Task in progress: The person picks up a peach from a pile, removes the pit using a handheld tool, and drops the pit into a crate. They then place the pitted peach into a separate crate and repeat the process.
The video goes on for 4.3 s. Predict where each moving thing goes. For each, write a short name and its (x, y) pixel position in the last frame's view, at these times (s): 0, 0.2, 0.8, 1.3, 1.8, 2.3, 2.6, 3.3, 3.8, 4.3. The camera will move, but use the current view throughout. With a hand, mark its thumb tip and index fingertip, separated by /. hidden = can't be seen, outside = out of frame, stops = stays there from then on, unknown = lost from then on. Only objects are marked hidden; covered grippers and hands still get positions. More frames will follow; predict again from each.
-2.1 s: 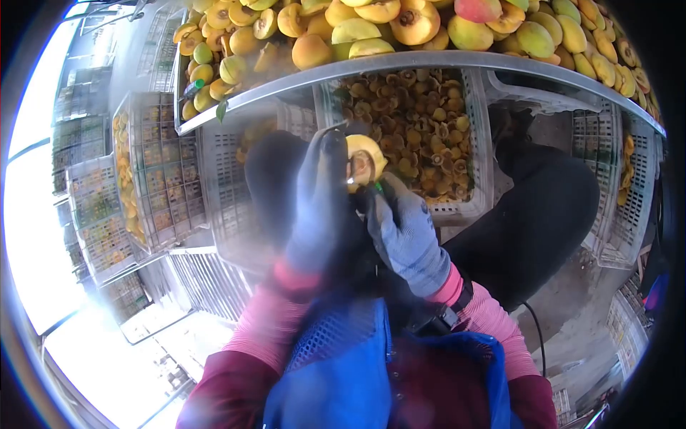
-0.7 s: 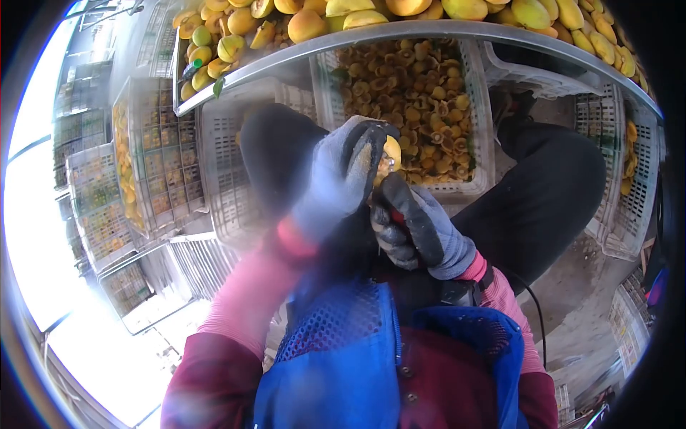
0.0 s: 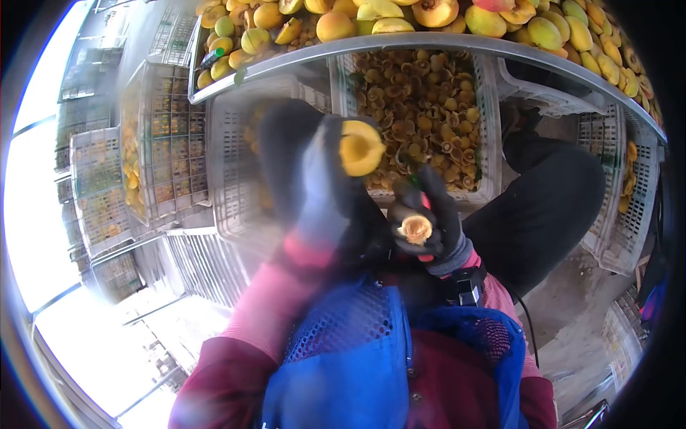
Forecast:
red and green handled pitting tool: (421, 195) (429, 193) (431, 166) (430, 130) (415, 171) (411, 165) (410, 169) (416, 208) (415, 204) (433, 200)
yellow peach half: (359, 148) (242, 144) hidden hidden hidden hidden hidden hidden hidden hidden
peach pit: (415, 228) (404, 166) hidden hidden hidden hidden hidden hidden hidden hidden
orange peach half: (336, 28) (336, 28) (363, 60) (400, 110) (408, 137) (407, 144) (403, 148) (405, 158) (412, 158) (368, 150)
peach pit: hidden hidden hidden (397, 113) (408, 142) (404, 152) (404, 154) (406, 161) (407, 165) (428, 165)
left hand: (354, 137)/(326, 110) (235, 133)/(226, 123) (344, 18)/(324, 11) (385, 97)/(386, 81) (396, 129)/(395, 110) (407, 129)/(408, 120) (398, 134)/(399, 125) (407, 142)/(409, 134) (400, 137)/(419, 147) (376, 147)/(348, 118)
right hand: (427, 164)/(420, 198) (434, 170)/(423, 185) (437, 147)/(421, 157) (413, 123)/(404, 121) (402, 184)/(408, 163) (415, 167)/(397, 189) (416, 165)/(399, 203) (420, 177)/(406, 217) (419, 176)/(413, 218) (442, 176)/(431, 218)

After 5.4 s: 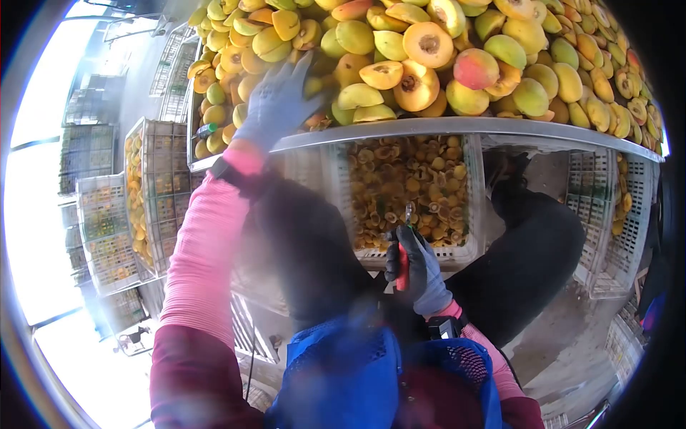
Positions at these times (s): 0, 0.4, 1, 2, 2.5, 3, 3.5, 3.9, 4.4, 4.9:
red and green handled pitting tool: (404, 247) (410, 249) (421, 251) (403, 272) (396, 302) (403, 274) (409, 251) (413, 256) (423, 249) (404, 286)
yellow-green peach half: hidden (336, 125) (380, 228) (396, 257) (397, 265) hidden hidden hidden hidden hidden
red-orange peach half: hidden hidden hidden hidden hidden hidden hidden (295, 129) (389, 253) (386, 256)
left hand: (323, 92)/(310, 56) (350, 143)/(336, 104) (358, 220)/(369, 201) (382, 248)/(392, 228) (390, 259)/(398, 236) (244, 205)/(239, 193) (292, 120)/(265, 94) (309, 139)/(288, 113) (385, 254)/(393, 231) (369, 251)/(369, 228)
right hand: (403, 235)/(392, 240) (408, 244)/(391, 243) (397, 264)/(410, 232) (386, 289)/(390, 273) (404, 282)/(391, 316) (410, 256)/(400, 285) (418, 233)/(403, 254) (417, 236)/(406, 249) (413, 254)/(403, 243) (395, 297)/(403, 283)

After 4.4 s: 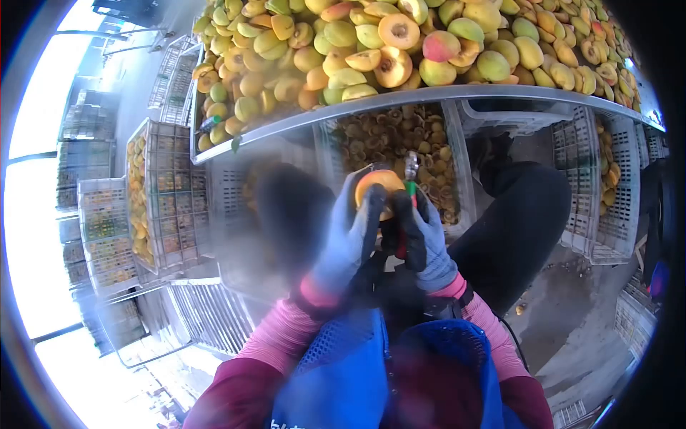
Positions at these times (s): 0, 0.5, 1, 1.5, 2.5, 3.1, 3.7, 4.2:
red and green handled pitting tool: (412, 193) (397, 226) (399, 226) (395, 245) (389, 221) (416, 180) (392, 221) (399, 222)
red-orange peach half: (379, 191) (378, 201) (390, 201) (395, 206) hidden hidden hidden hidden
orange peach half: hidden hidden hidden hidden hidden (388, 167) (381, 195) (388, 195)
left hand: (376, 187)/(382, 175) (362, 193)/(361, 179) (373, 196)/(379, 184) (385, 188)/(396, 181) (290, 97)/(274, 74) (389, 173)/(384, 147) (363, 185)/(372, 177) (381, 202)/(372, 181)
right hand: (402, 195)/(393, 192) (390, 237)/(396, 224) (391, 237)/(398, 219) (396, 231)/(382, 237) (395, 203)/(381, 228) (405, 186)/(406, 172) (387, 236)/(385, 212) (392, 236)/(392, 214)

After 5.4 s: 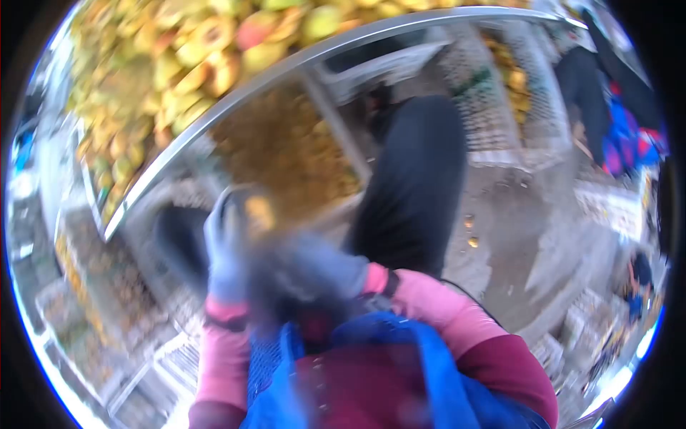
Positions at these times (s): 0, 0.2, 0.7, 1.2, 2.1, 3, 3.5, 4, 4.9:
red and green handled pitting tool: (279, 253) (281, 258) (271, 239) (274, 216) (280, 174) (254, 224) (266, 224) (241, 239) (262, 222)
orange peach half: (258, 214) (260, 216) (151, 250) hidden hidden hidden hidden hidden hidden
orange peach half: hidden hidden hidden hidden (217, 201) (234, 200) (236, 205) (205, 222) (134, 250)
peach pit: hidden hidden hidden hidden (221, 207) (236, 207) (251, 198) hidden hidden
left hand: (243, 203)/(248, 189) (245, 206)/(255, 194) (138, 241)/(143, 229) (171, 126)/(156, 104) (217, 202)/(205, 188) (207, 196)/(227, 186) (249, 204)/(216, 187) (180, 214)/(193, 199) (129, 248)/(115, 242)
right hand: (268, 242)/(272, 265) (275, 231)/(276, 268) (271, 216)/(271, 244) (272, 193)/(270, 223) (265, 186)/(263, 182) (248, 236)/(249, 228) (271, 202)/(273, 242) (249, 249)/(243, 247) (259, 220)/(264, 233)

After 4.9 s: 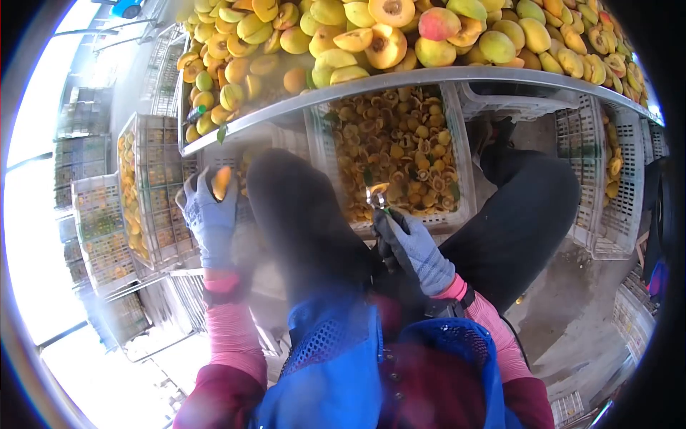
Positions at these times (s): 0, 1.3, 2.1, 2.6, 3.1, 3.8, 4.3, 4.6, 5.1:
red and green handled pitting tool: (384, 212) (380, 206) (388, 246) (391, 226) (398, 201) (390, 190) (393, 211) (395, 245) (402, 218)
yellow peach half: hidden (361, 175) (372, 192) (263, 190) hidden hidden hidden hidden hidden
peach pit: hidden (364, 183) (378, 199) (417, 169) hidden hidden hidden hidden hidden
yellow-orange peach half: hidden (297, 83) (297, 83) (297, 83) (299, 70) (374, 164) (386, 186) (398, 191) (347, 195)
green leaf: hidden hidden hidden hidden hidden (396, 146) (444, 165) stops
left hand: (217, 178)/(202, 166) (353, 198)/(336, 170) (374, 179)/(378, 162) (272, 187)/(242, 170) (305, 83)/(295, 60) (351, 148)/(372, 142) (379, 177)/(381, 162) (393, 174)/(403, 170) (359, 194)/(342, 166)
right hand: (384, 210)/(378, 222) (371, 220)/(371, 201) (390, 217)/(377, 252) (398, 204)/(390, 231) (406, 180)/(389, 203) (383, 201)/(386, 180) (380, 230)/(384, 205) (400, 220)/(373, 238) (411, 195)/(393, 224)

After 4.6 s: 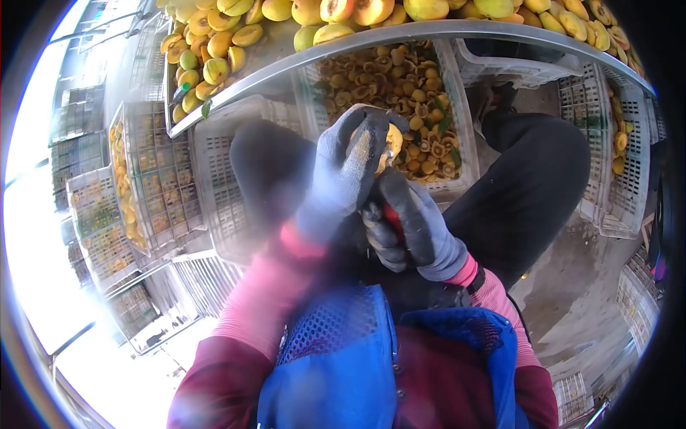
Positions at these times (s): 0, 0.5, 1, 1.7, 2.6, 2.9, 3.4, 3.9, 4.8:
red and green handled pitting tool: (389, 209) (396, 178) (381, 172) (392, 158) (374, 170) (369, 178) (395, 183) (373, 175) (384, 136)
yellow-orange peach half: (389, 146) (334, 157) hidden hidden hidden hidden hidden hidden hidden
yellow-green peach half: (307, 38) (307, 38) (307, 38) hidden (353, 135) (370, 157) (337, 148) hidden hidden
peach pit: hidden hidden hidden hidden (358, 144) (368, 161) (386, 151) hidden hidden
red-orange peach half: hidden hidden hidden hidden (313, 24) (313, 24) (313, 24) (313, 24) (351, 121)
left hand: (380, 125)/(394, 123) (347, 155)/(328, 126) (293, 39)/(270, 24) (286, 38)/(268, 23) (341, 125)/(351, 120) (360, 156)/(366, 132) (341, 149)/(337, 131) (268, 45)/(255, 53) (340, 107)/(354, 107)
right hand: (393, 181)/(364, 202) (405, 153)/(385, 184) (387, 148)/(374, 175) (398, 137)/(384, 163) (365, 194)/(361, 171) (372, 192)/(365, 188) (408, 161)/(405, 204) (378, 153)/(370, 185) (371, 155)/(374, 129)

